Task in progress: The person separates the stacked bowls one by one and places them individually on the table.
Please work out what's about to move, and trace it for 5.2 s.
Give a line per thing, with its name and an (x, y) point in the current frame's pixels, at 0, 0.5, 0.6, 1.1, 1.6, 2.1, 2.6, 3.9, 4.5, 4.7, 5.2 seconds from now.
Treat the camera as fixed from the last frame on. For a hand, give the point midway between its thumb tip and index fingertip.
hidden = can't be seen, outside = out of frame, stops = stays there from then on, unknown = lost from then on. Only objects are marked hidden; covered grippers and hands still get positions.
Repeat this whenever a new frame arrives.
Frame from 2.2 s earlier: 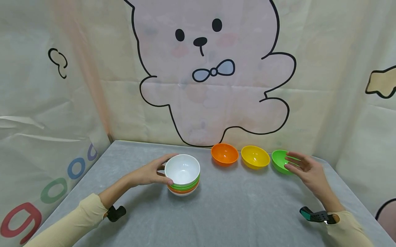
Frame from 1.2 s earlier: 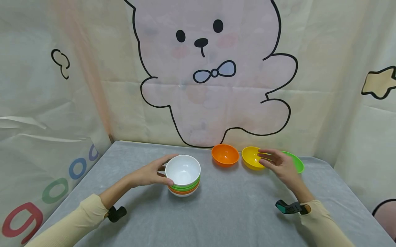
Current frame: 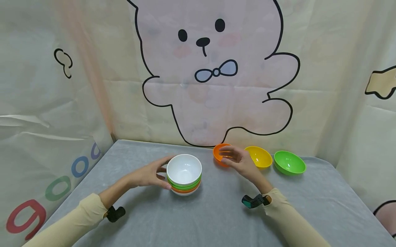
white plastic bowl: (184, 169) (184, 169) (184, 169) (184, 169) (184, 169) (184, 169) (184, 169) (196, 157) (208, 156) (213, 155) (222, 158)
right hand: (224, 156) (212, 159) (210, 159) (200, 163) (194, 166) (190, 168) (189, 169) (201, 157) (213, 155) (217, 155) (227, 159)

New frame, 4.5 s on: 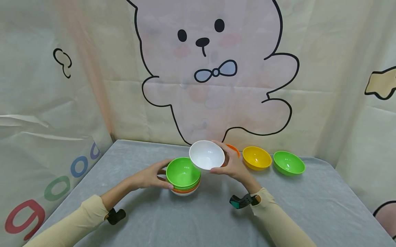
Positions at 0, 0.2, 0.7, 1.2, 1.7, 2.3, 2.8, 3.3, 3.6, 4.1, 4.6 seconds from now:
white plastic bowl: (207, 156) (212, 155) (221, 159) (232, 164) (242, 167) (256, 170) (280, 170) (308, 170) (316, 170) (327, 167) (326, 168)
right hand: (212, 156) (217, 155) (226, 159) (238, 163) (248, 167) (262, 170) (288, 171) (316, 170) (323, 171) (333, 168) (332, 170)

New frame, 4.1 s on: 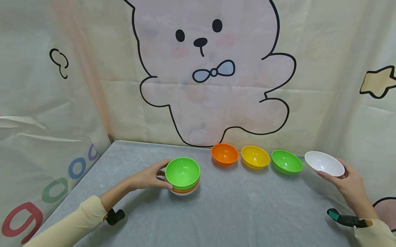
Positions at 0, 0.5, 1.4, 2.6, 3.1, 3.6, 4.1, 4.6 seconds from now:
right hand: (330, 166) (329, 168) (333, 170) (318, 161) (295, 157) (273, 153) (254, 153) (237, 156)

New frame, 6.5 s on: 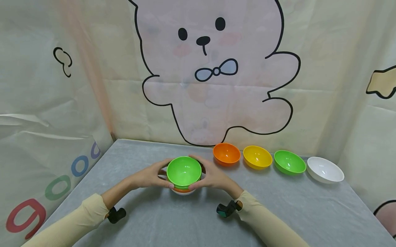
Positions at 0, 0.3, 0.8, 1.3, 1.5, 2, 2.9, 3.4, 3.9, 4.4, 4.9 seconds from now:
green plastic bowl: (184, 171) (184, 171) (184, 171) (184, 171) (184, 170) (185, 168) (197, 158) (207, 159) (219, 160) (230, 162) (240, 165)
right hand: (190, 171) (189, 171) (190, 171) (190, 171) (190, 171) (190, 167) (203, 158) (213, 158) (225, 160) (236, 162) (247, 165)

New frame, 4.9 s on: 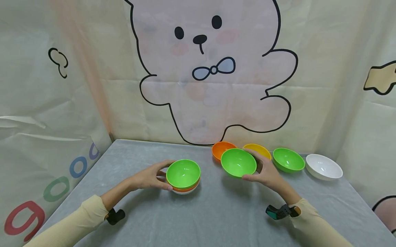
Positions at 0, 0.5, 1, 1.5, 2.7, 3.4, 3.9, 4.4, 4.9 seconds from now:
green plastic bowl: (239, 163) (251, 166) (270, 170) (287, 176) (339, 196) (347, 200) stops
right hand: (245, 163) (259, 167) (278, 170) (297, 177) (348, 196) (359, 197) (364, 198) (372, 187) (361, 179)

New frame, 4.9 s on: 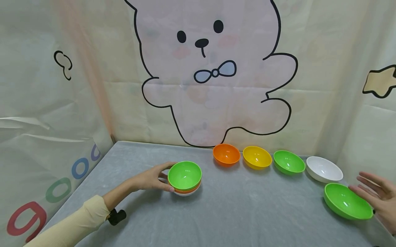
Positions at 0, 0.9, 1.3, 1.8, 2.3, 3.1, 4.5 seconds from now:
right hand: (361, 181) (299, 168) (276, 163) (253, 160) (236, 161) (212, 165) (189, 175)

